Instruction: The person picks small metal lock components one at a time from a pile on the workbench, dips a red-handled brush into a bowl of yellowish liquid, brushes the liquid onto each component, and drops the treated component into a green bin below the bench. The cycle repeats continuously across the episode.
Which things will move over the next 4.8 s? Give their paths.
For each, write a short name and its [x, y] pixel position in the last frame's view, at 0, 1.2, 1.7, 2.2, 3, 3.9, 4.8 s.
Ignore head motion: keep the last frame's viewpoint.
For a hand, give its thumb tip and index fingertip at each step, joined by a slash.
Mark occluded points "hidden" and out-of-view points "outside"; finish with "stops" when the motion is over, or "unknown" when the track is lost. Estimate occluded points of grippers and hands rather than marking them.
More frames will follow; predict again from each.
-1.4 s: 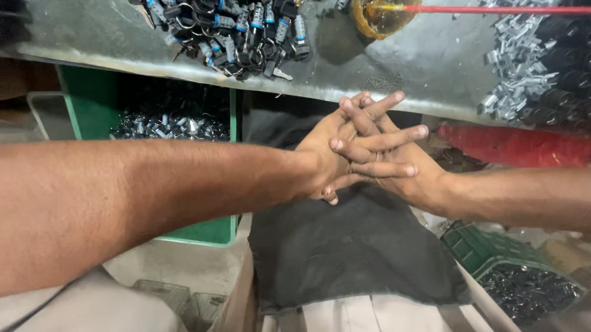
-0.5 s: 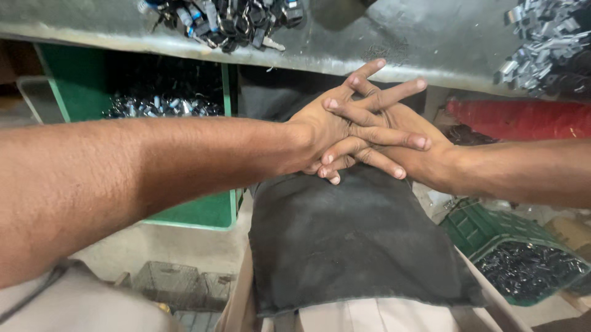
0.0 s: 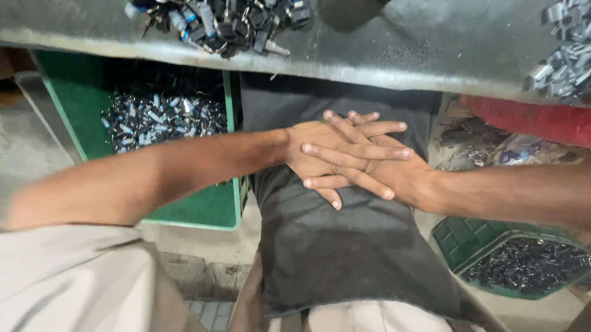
grey and blue lock cylinder with key: hidden hidden [313, 16] [319, 98] [339, 19] [348, 27] [207, 32]
left hand: [347, 221]/[405, 206] [325, 16]/outside [322, 20]/[311, 8] [347, 100]/[343, 100] [343, 32]/[326, 27] [358, 27]/[375, 19] [224, 32]/[233, 22]
right hand: [336, 178]/[319, 137] [432, 95]/[439, 59] [391, 112]/[402, 103] [364, 112]/[370, 97] [411, 89]/[426, 83] [566, 84]/[590, 85] [438, 38]/[451, 41]

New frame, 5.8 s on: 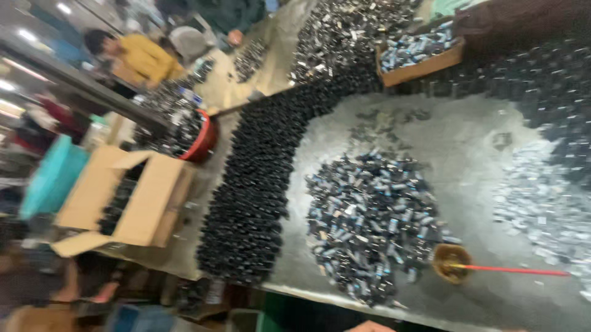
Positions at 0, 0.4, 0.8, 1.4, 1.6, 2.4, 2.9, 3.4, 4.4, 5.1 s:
red-handled brush: [508, 270] [508, 270] [508, 270] [508, 270] [508, 270] [508, 270] [540, 293] [541, 300] [523, 294] [523, 294]
grey and blue lock cylinder with key: outside outside outside [464, 325] outside outside [451, 291] [461, 300] hidden hidden
grey and blue lock cylinder with key: [417, 284] [417, 284] [417, 284] [417, 284] [417, 284] [417, 284] [417, 284] [417, 284] [405, 296] outside
left hand: [396, 326]/[401, 323] outside outside outside/[465, 326] outside outside [438, 299]/[450, 298] [445, 309]/[458, 306] [408, 302]/[398, 295] outside
right hand: [459, 320]/[470, 315] outside [501, 328]/[504, 321] outside outside outside/[499, 328] [580, 297]/[586, 297] [590, 305]/outside outside outside

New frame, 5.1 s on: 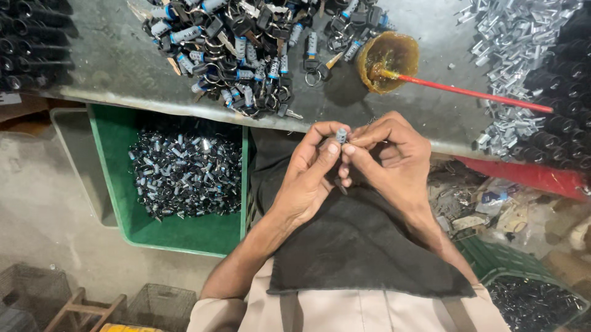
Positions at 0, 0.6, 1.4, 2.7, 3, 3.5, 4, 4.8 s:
red-handled brush: [466, 92] [466, 92] [491, 103] [466, 99] stops
grey and blue lock cylinder with key: [341, 137] [350, 155] [369, 93] hidden hidden hidden hidden hidden
left hand: [335, 145]/[343, 134] [338, 152]/[353, 144] [345, 105]/[357, 99] unknown
right hand: [351, 146]/[357, 142] [363, 153]/[385, 130] [494, 101]/[495, 96] [506, 121]/[520, 89] [493, 97]/[508, 64] [482, 87]/[502, 50] [503, 184]/[527, 142] [373, 152]/[373, 133]

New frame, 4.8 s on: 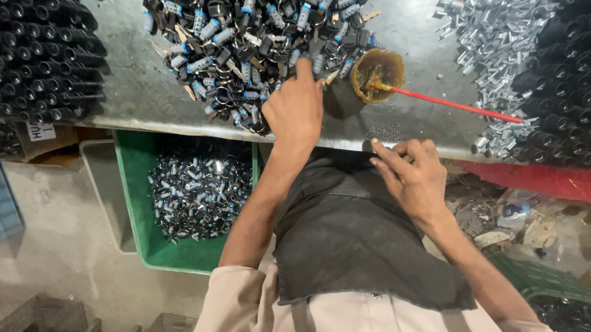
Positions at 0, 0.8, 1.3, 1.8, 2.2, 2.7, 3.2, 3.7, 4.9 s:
grey and blue lock cylinder with key: [318, 65] [339, 153] [344, 132] [343, 138] [331, 144] [342, 149] [339, 151] [346, 155] hidden
left hand: [320, 84]/[304, 80] [357, 159]/[354, 154] [352, 138]/[346, 139] [340, 148]/[355, 134] [328, 155]/[344, 156] [335, 163]/[342, 153] [333, 161]/[347, 155] [342, 162]/[357, 157] [266, 150]/[256, 148]
right hand: [376, 163]/[373, 145] [374, 165]/[377, 155] [364, 150]/[365, 145] [354, 156]/[359, 148] [366, 159]/[374, 157] [352, 167]/[359, 160] [355, 168]/[363, 161] [358, 167]/[372, 145] [359, 146]/[359, 121]

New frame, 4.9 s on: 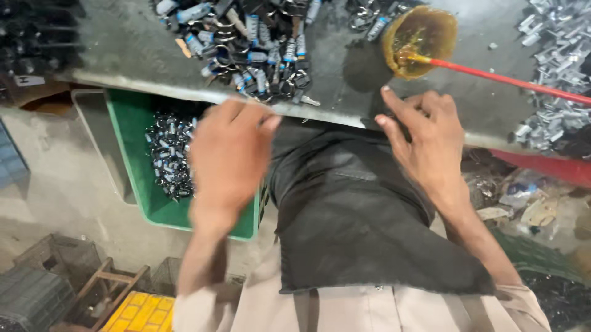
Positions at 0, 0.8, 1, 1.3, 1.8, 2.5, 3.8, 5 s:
red-handled brush: [508, 79] [508, 79] [508, 79] [508, 79] [508, 79] [536, 76] [524, 70] [524, 70]
grey and blue lock cylinder with key: hidden [329, 82] [362, 120] [371, 127] [373, 130] [381, 80] hidden hidden
grey and blue lock cylinder with key: hidden hidden [303, 50] [303, 50] [303, 50] [303, 50] [337, 127] [349, 110]
left hand: [273, 121]/[262, 118] [330, 92]/[339, 86] [360, 128]/[373, 117] [366, 138]/[379, 123] [360, 142]/[375, 123] [357, 88]/[376, 81] [340, 111]/[344, 128] [366, 114]/[360, 123]
right hand: [379, 121]/[384, 92] [391, 136]/[398, 132] [390, 138]/[402, 133] [380, 138]/[390, 133] [422, 131]/[457, 101] [535, 81]/[534, 71] [389, 140]/[396, 131] [371, 131]/[374, 124]

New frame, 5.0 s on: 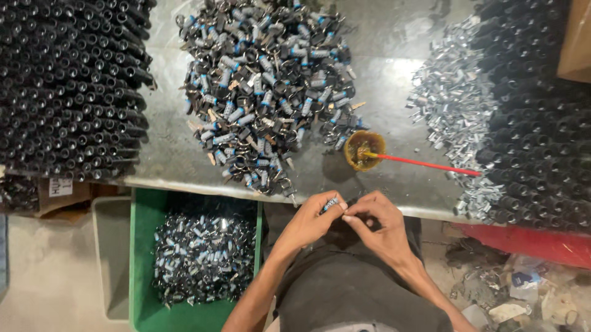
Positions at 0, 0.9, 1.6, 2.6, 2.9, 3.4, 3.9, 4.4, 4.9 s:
grey and blue lock cylinder with key: [331, 204] [325, 199] [329, 218] [330, 215] [343, 202] [344, 205] [323, 206] [322, 207] [341, 215]
left hand: [344, 206]/[341, 213] [342, 204]/[342, 204] [342, 220]/[336, 233] [337, 215]/[333, 214] [348, 204]/[340, 203] [352, 205]/[344, 205] [326, 211]/[334, 200] [322, 213]/[328, 201] [338, 222]/[343, 212]
right hand: [350, 219]/[351, 213] [351, 210]/[354, 207] [352, 227]/[352, 224] [350, 224]/[352, 219] [360, 213]/[358, 207] [364, 212]/[362, 204] [356, 218]/[357, 202] [347, 222]/[345, 206] [347, 222]/[353, 217]

